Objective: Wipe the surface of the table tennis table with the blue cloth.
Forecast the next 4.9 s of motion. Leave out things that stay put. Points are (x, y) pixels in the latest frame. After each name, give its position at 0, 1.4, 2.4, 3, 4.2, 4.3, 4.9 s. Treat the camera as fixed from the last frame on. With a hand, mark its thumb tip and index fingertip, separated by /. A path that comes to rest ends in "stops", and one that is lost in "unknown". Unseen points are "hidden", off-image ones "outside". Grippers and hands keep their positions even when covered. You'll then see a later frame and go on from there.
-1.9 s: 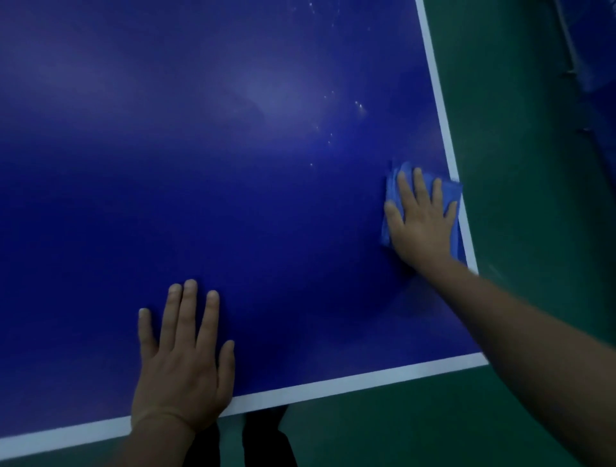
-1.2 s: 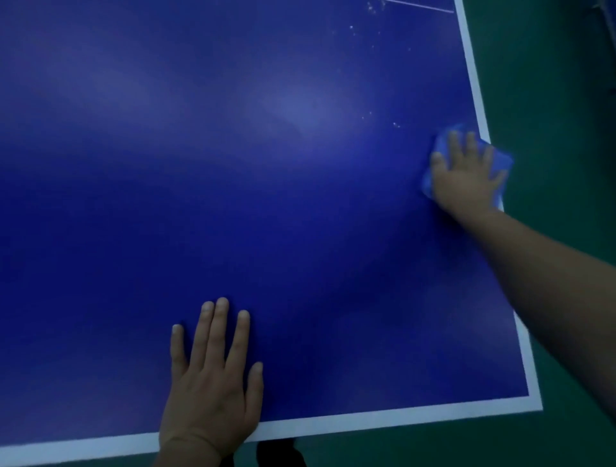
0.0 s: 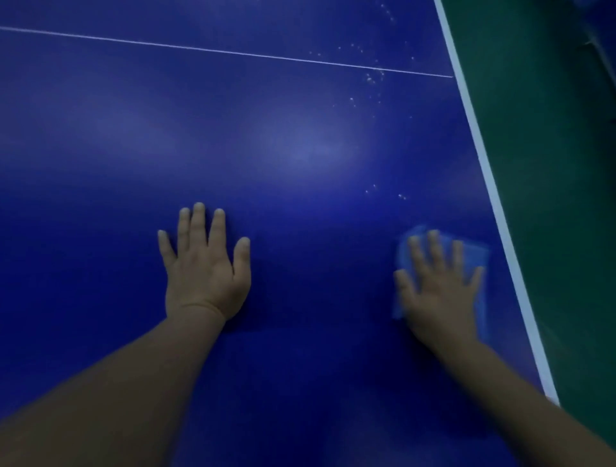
folded blue cloth: (442, 281) (478, 233) (401, 182) (343, 128) (212, 121) (225, 98) (341, 98)
right hand: (397, 276)/(410, 241) (443, 228)/(456, 202) (367, 182)/(370, 153) (310, 127)/(315, 101) (175, 125)/(170, 98) (191, 99)/(189, 75) (309, 94)/(314, 68)

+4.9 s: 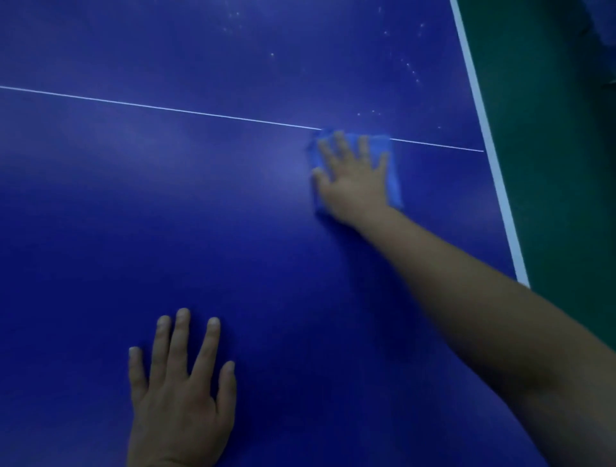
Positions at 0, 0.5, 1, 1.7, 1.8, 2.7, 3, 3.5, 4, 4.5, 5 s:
folded blue cloth: (355, 174) (464, 220) (483, 193) (395, 314) (448, 237) (481, 238) (432, 457) outside (338, 382) outside outside
left hand: (227, 364)/(209, 319) (227, 364)/(208, 320) (228, 360)/(208, 318) (227, 361)/(206, 318) (226, 361)/(205, 317) (222, 366)/(197, 318) (222, 396)/(193, 338) outside outside outside outside
right hand: (320, 169)/(328, 139) (428, 211)/(441, 184) (449, 184)/(461, 160) (382, 357)/(351, 323) (411, 245)/(408, 205) (446, 237)/(447, 200) outside/(370, 443) outside/(395, 432) (303, 427)/(272, 366) outside outside

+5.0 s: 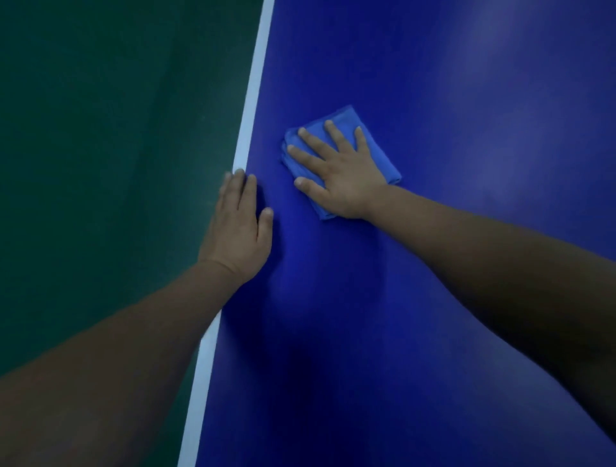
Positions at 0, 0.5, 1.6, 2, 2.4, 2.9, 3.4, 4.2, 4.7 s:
folded blue cloth: (339, 162) (257, 364) outside outside outside outside outside outside outside
left hand: (264, 206)/(246, 173) (198, 452)/(174, 392) outside/(432, 410) outside/(444, 417) outside outside outside outside outside
right hand: (298, 179)/(291, 146) (209, 411)/(196, 357) (578, 446)/(575, 384) outside outside outside outside outside outside

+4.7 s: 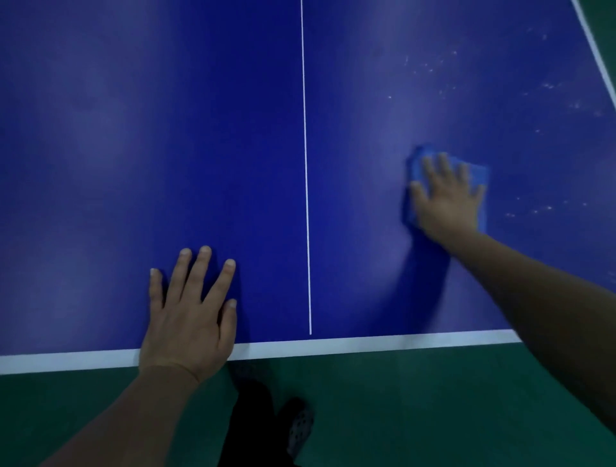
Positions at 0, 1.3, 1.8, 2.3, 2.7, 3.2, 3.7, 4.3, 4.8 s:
folded blue cloth: (447, 193) (417, 93) (345, 103) (284, 106) (408, 30) (326, 64) (390, 123) (337, 144) (355, 101)
left hand: (228, 300)/(222, 262) (249, 107)/(237, 83) (251, 107)/(238, 89) (243, 103)/(225, 78) (247, 113)/(236, 95) (246, 114)/(236, 96) (248, 111)/(239, 92) (248, 110)/(240, 89) (254, 111)/(243, 88)
right hand: (414, 185)/(425, 161) (389, 89)/(400, 70) (315, 104)/(318, 83) (252, 115)/(246, 90) (382, 25)/(393, 15) (299, 68)/(296, 51) (363, 137)/(356, 116) (329, 169)/(303, 154) (328, 117)/(318, 93)

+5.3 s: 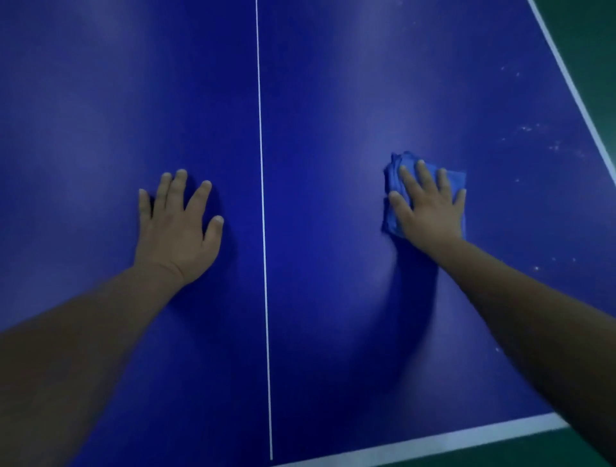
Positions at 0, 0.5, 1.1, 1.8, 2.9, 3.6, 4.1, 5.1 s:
folded blue cloth: (425, 197) (437, 199) (486, 134) (411, 105) (307, 72) (381, 65) (434, 113) (466, 213)
left hand: (215, 213)/(200, 181) (261, 176)/(239, 149) (264, 151)/(242, 130) (265, 149)/(242, 130) (265, 152)/(242, 134) (264, 152)/(242, 135) (267, 151)/(245, 136) (287, 214)/(266, 185)
right hand: (394, 193)/(403, 168) (405, 195)/(412, 170) (457, 122)/(470, 109) (384, 97)/(395, 81) (278, 74)/(275, 52) (359, 66)/(354, 51) (415, 129)/(400, 111) (434, 214)/(433, 185)

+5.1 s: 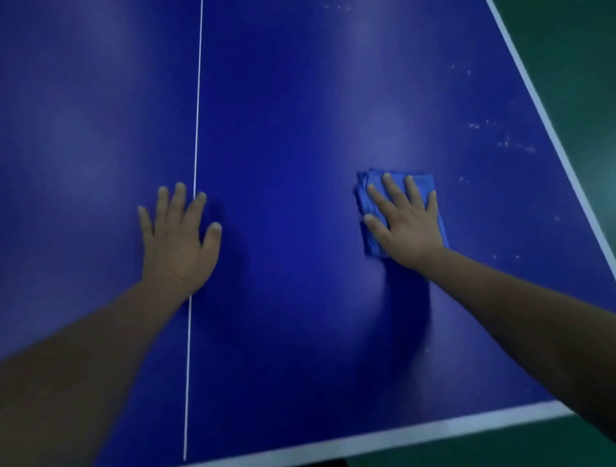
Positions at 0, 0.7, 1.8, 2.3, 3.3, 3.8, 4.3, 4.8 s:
folded blue cloth: (400, 214) (342, 357) (330, 394) (442, 374) outside (611, 358) (551, 370) (471, 370)
left hand: (213, 221)/(196, 194) (224, 377)/(216, 330) (221, 375)/(214, 330) (225, 379)/(215, 331) (409, 396)/(379, 350) (410, 391)/(376, 347) stops
right hand: (367, 216)/(371, 187) (306, 372)/(303, 328) (286, 398)/(300, 351) (411, 345)/(440, 321) (601, 334)/(607, 304) (572, 353)/(572, 317) (515, 376)/(509, 334) (438, 382)/(428, 339)

